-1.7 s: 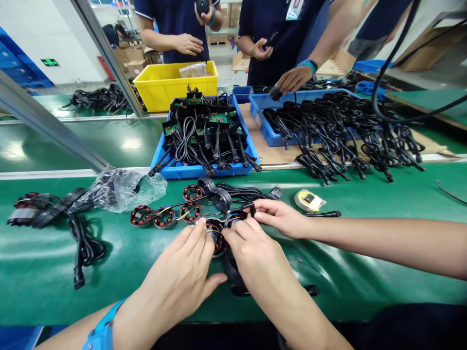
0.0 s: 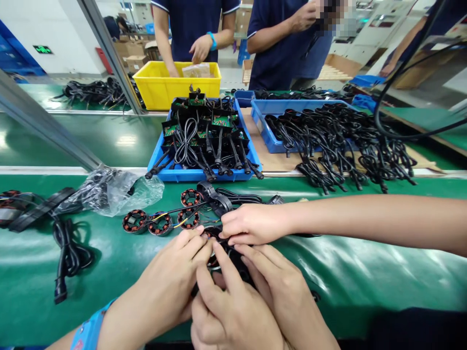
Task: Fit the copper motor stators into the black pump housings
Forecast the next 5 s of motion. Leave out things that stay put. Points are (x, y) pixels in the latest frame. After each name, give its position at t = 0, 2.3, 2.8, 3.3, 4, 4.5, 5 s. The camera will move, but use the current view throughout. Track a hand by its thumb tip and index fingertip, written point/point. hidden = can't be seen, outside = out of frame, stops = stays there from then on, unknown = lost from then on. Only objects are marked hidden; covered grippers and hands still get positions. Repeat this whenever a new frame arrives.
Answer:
black pump housing: (217, 255) (223, 268) (214, 262) (214, 258) (215, 253) (212, 255) (210, 257)
copper stator pair with black cover and cable: (232, 264) (243, 262) (236, 257) (226, 255) (227, 237) (224, 243) (216, 247)
left hand: (197, 274)/(216, 251) (202, 273)/(218, 246) (211, 294)/(215, 242) (198, 248)/(211, 228) (209, 223)/(215, 219) (215, 280)/(220, 231) (215, 271)/(214, 243)

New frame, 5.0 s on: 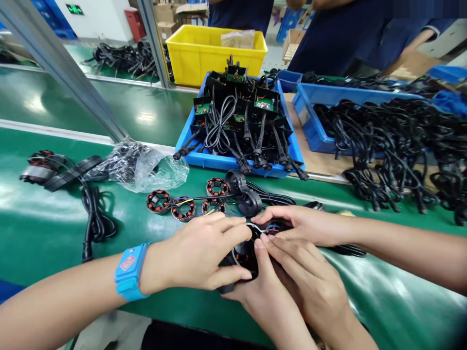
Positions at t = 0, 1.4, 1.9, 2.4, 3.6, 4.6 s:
black pump housing: (241, 258) (217, 260) (211, 274) (225, 256) (233, 268) (254, 256)
copper stator pair with black cover and cable: (248, 248) (249, 311) (238, 298) (255, 294) (261, 315) (277, 272)
left hand: (250, 277)/(248, 243) (232, 317)/(220, 218) (295, 260)/(264, 223) (267, 200)/(254, 208) (247, 282)/(239, 228) (247, 223)/(248, 229)

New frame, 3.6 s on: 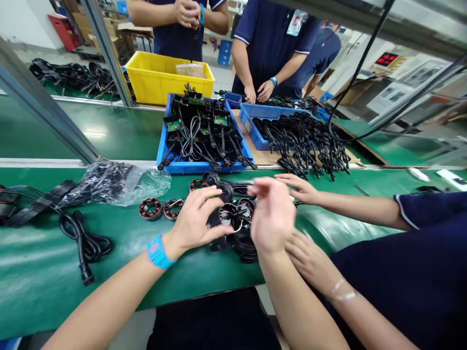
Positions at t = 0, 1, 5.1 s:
black pump housing: (225, 226) (235, 222) (251, 220)
copper stator pair with black cover and cable: (244, 241) (250, 226) (253, 208)
left hand: (234, 228)/(223, 203) (226, 204)/(228, 209) (261, 243)/(243, 210)
right hand: (276, 226)/(254, 215) (256, 216)/(250, 213) (226, 247)/(216, 240)

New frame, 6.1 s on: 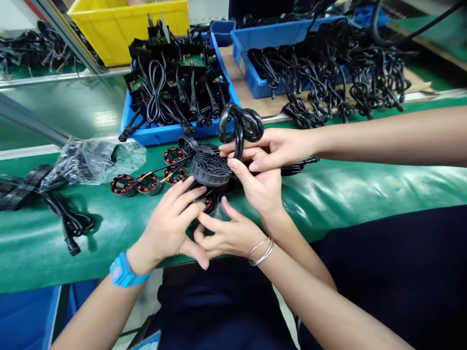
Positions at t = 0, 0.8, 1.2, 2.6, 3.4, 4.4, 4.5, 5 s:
black pump housing: (210, 197) (194, 186) (203, 188) (203, 196) (200, 196) stops
copper stator pair with black cover and cable: (212, 167) (210, 170) (209, 172) (216, 176) (212, 178) stops
left hand: (209, 265)/(205, 209) (207, 193)/(202, 159) (217, 181)/(201, 174) (225, 159)/(225, 144) (226, 163)/(221, 149) (220, 166)/(208, 166) (221, 166)/(210, 166) (221, 169)/(217, 162)
right hand: (221, 189)/(202, 195) (186, 216)/(178, 203) (191, 215)/(178, 219) unknown

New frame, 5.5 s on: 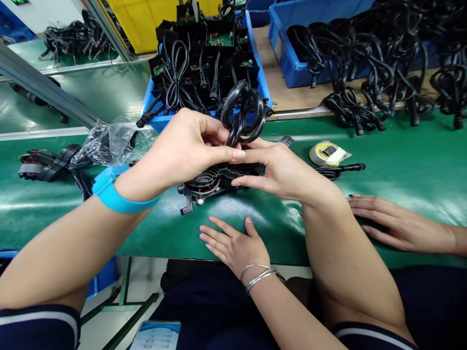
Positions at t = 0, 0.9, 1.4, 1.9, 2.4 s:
copper stator pair with black cover and cable: (221, 173) (223, 171) (213, 171) (216, 175) (201, 183)
left hand: (249, 152)/(234, 154) (216, 193)/(225, 151) (205, 198)/(213, 150) (201, 197)/(211, 152) (199, 198)/(203, 167)
right hand: (214, 234)/(209, 230) (207, 234)/(203, 225) (223, 182)/(208, 156) (220, 209)/(205, 194) (198, 152)/(203, 147)

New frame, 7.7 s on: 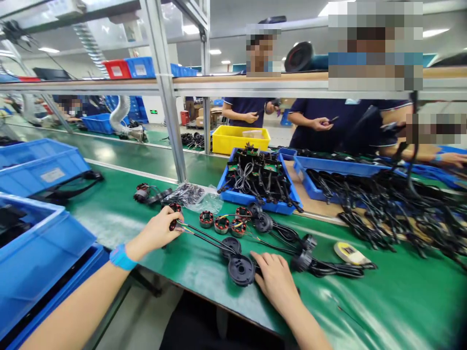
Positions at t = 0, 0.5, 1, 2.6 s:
copper stator pair with black cover and cable: (232, 257) (191, 258) (159, 223) (153, 220)
left hand: (182, 229)/(184, 223) (139, 234)/(142, 211) (140, 215)/(141, 202) outside
right hand: (256, 272)/(250, 257) (211, 266)/(208, 258) (174, 233)/(168, 221) unknown

